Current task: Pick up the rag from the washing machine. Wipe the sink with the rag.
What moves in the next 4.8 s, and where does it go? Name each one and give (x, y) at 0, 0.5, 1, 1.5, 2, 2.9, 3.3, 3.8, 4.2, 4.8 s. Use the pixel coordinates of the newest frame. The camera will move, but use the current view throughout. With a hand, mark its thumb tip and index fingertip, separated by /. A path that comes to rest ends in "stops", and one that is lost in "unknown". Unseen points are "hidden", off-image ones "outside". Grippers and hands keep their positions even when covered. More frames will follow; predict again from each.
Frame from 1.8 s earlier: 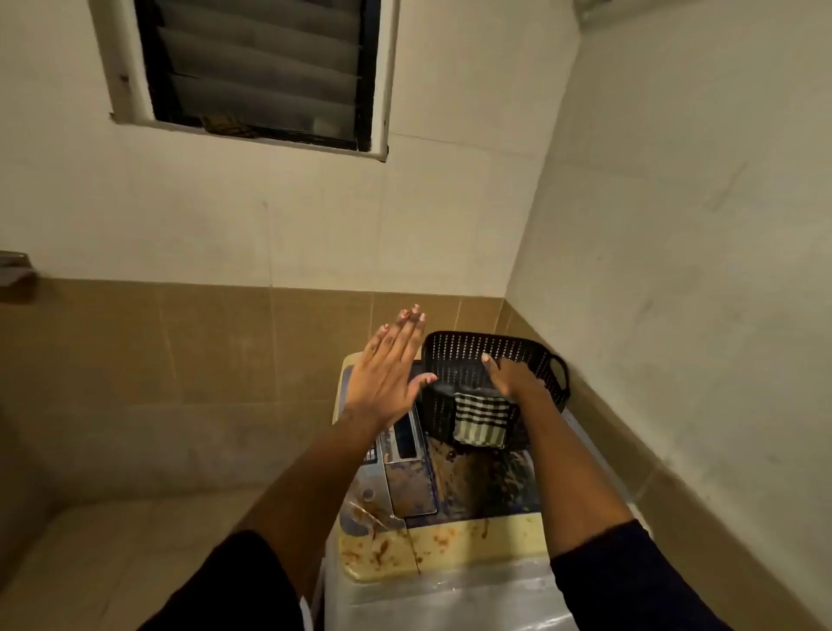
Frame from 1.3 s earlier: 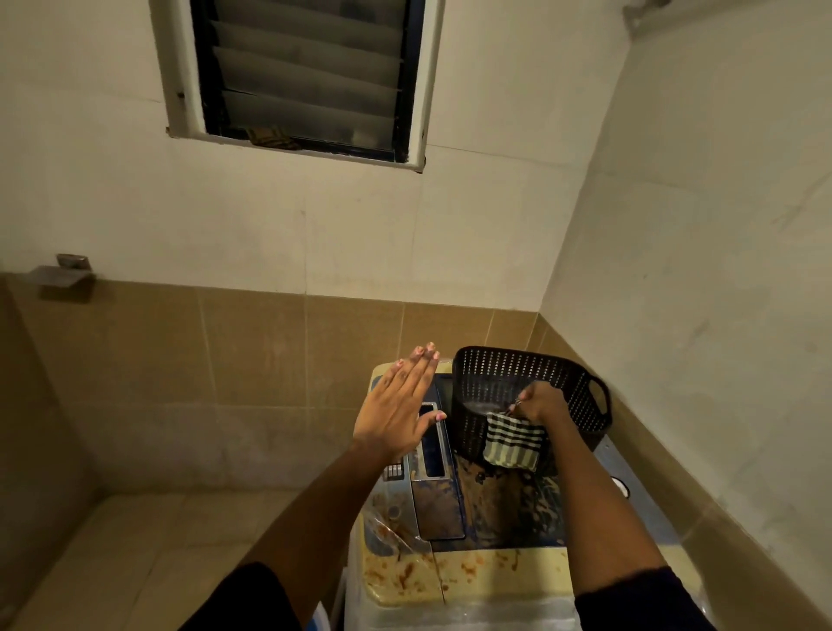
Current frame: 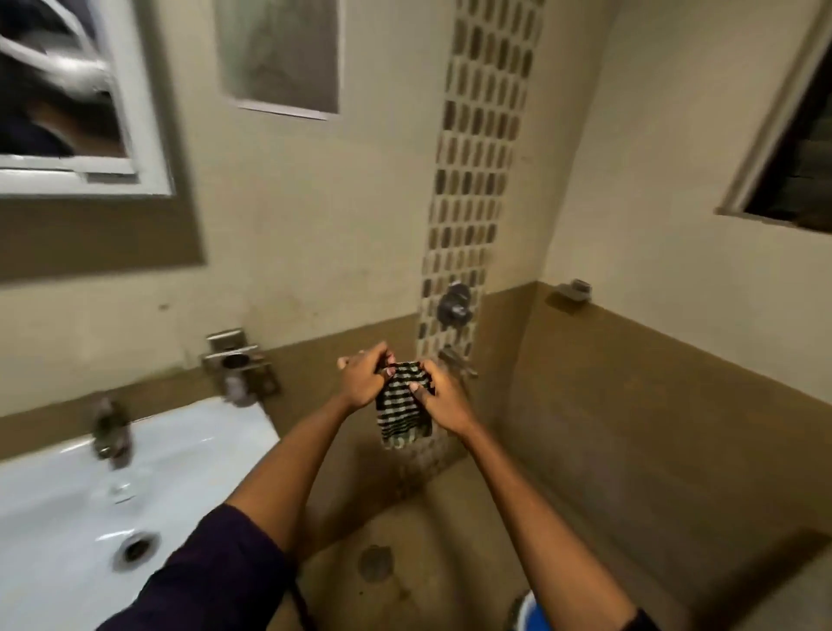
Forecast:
black and cream checkered rag: (403, 403) (139, 421) (168, 475) (246, 496) (249, 449) (228, 426) (82, 499) outside outside outside
left hand: (387, 372)/(390, 366) (120, 389)/(110, 384) (145, 484)/(144, 483) (221, 472)/(221, 471) (210, 436)/(209, 413) (27, 468)/(15, 447) outside outside outside outside
right hand: (416, 386)/(413, 372) (146, 381)/(150, 381) (197, 417)/(197, 408) (276, 442)/(282, 433) (243, 453)/(270, 422) (205, 439)/(215, 416) (52, 520)/(60, 485) outside outside outside

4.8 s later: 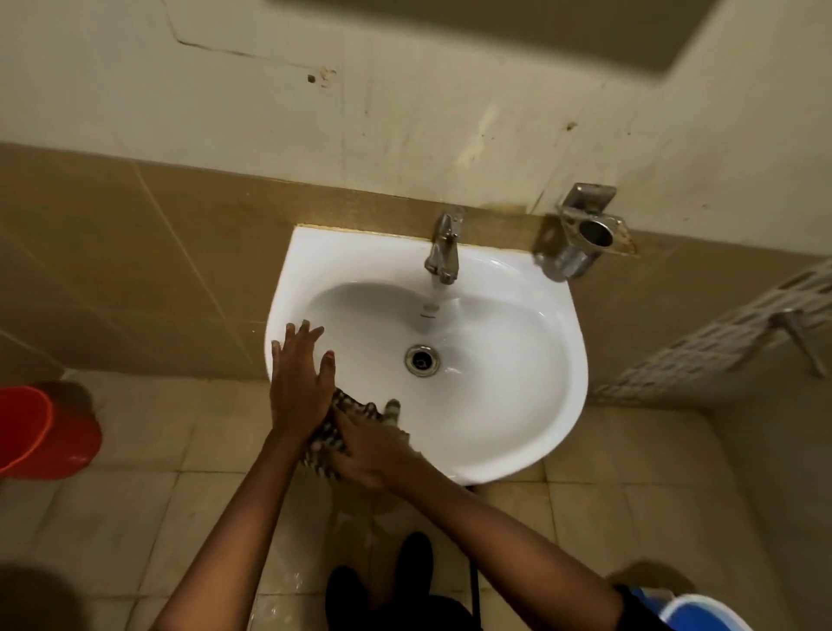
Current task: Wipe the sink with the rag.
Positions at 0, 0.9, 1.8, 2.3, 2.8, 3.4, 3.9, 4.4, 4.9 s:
black and cream checkered rag: (351, 432) (460, 341) (460, 378) (425, 389) (381, 404) (413, 337) (462, 361) (483, 370) (466, 454)
left hand: (328, 353)/(322, 329) (365, 364)/(352, 350) (366, 349)/(349, 328) (355, 340)/(320, 310) (355, 347)/(323, 312) (356, 344)/(321, 311) (356, 344)/(321, 313) (355, 344)/(322, 311) (358, 351)/(328, 319)
right hand: (311, 442)/(322, 396) (486, 364)/(456, 344) (425, 406)/(413, 391) unknown

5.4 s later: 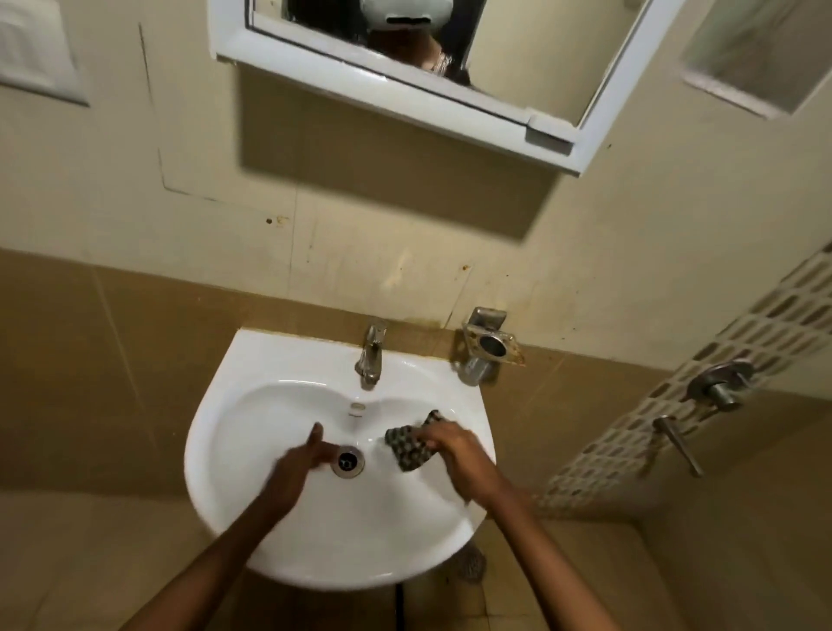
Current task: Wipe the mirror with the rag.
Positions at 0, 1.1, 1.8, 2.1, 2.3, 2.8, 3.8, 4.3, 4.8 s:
black and cream checkered rag: (413, 444) outside outside hidden outside outside outside outside outside
left hand: (327, 423)/(345, 459) outside outside unknown
right hand: (438, 443)/(415, 430) outside outside unknown

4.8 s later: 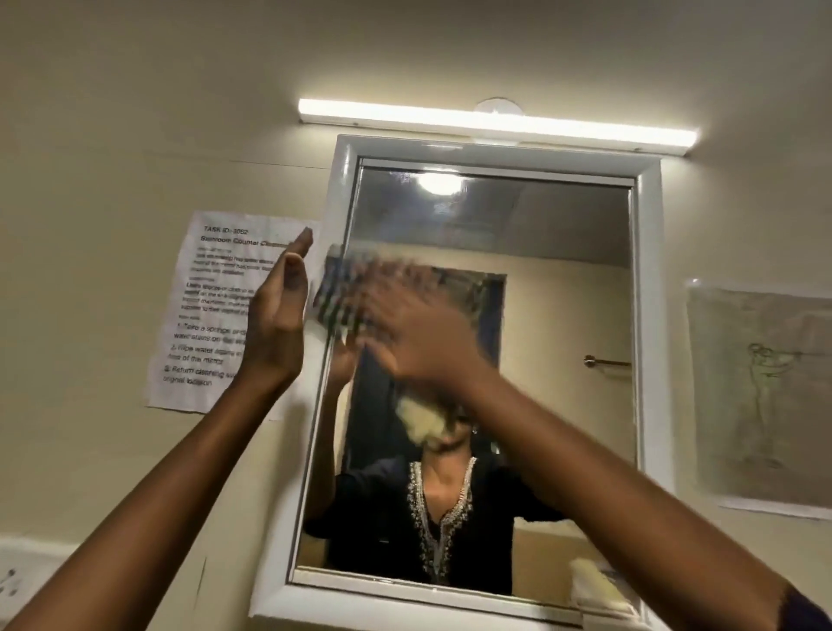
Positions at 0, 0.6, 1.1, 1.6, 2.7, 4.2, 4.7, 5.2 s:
black and cream checkered rag: (390, 319) (532, 263) (598, 278) (617, 526) (462, 465) (635, 489) (568, 554) (496, 623)
left hand: (293, 258)/(308, 230) (370, 293)/(341, 240) (373, 301)/(353, 245) (374, 302)/(344, 248) (364, 293)/(344, 252) (359, 449)/(329, 396) unknown
right hand: (361, 330)/(353, 285) (489, 250)/(500, 204) (562, 267)/(563, 222) (603, 548)/(569, 485) (421, 430)/(470, 390) (629, 441)/(678, 418) unknown

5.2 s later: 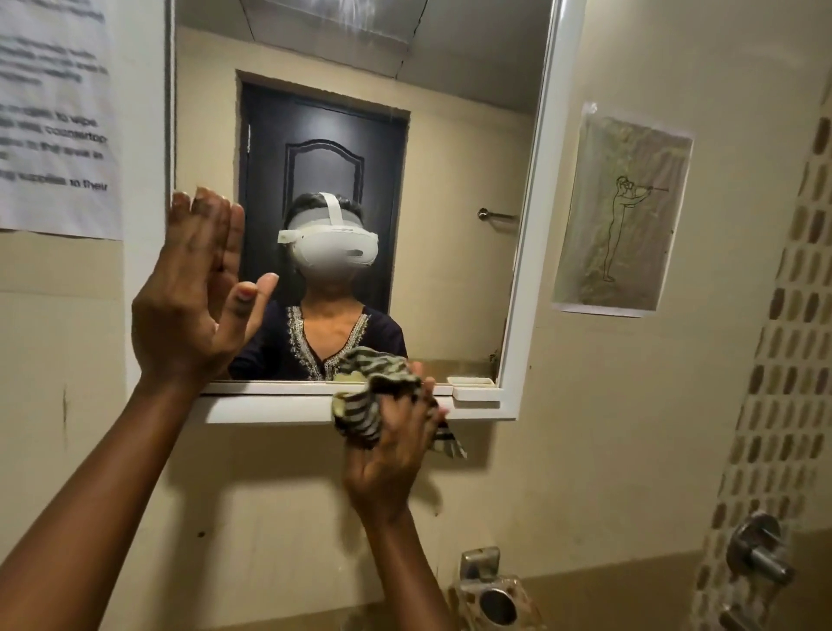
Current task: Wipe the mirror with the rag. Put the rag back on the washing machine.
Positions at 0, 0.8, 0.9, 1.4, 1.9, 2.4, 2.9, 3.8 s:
black and cream checkered rag: (383, 401) (251, 436) (277, 457) outside outside outside hidden hidden
left hand: (260, 276)/(209, 199) (260, 278)/(224, 217) (248, 275)/(232, 230) outside/(354, 630) outside outside unknown
right hand: (350, 413)/(378, 381) (270, 441)/(228, 415) (295, 464)/(260, 453) outside/(342, 629) outside outside unknown

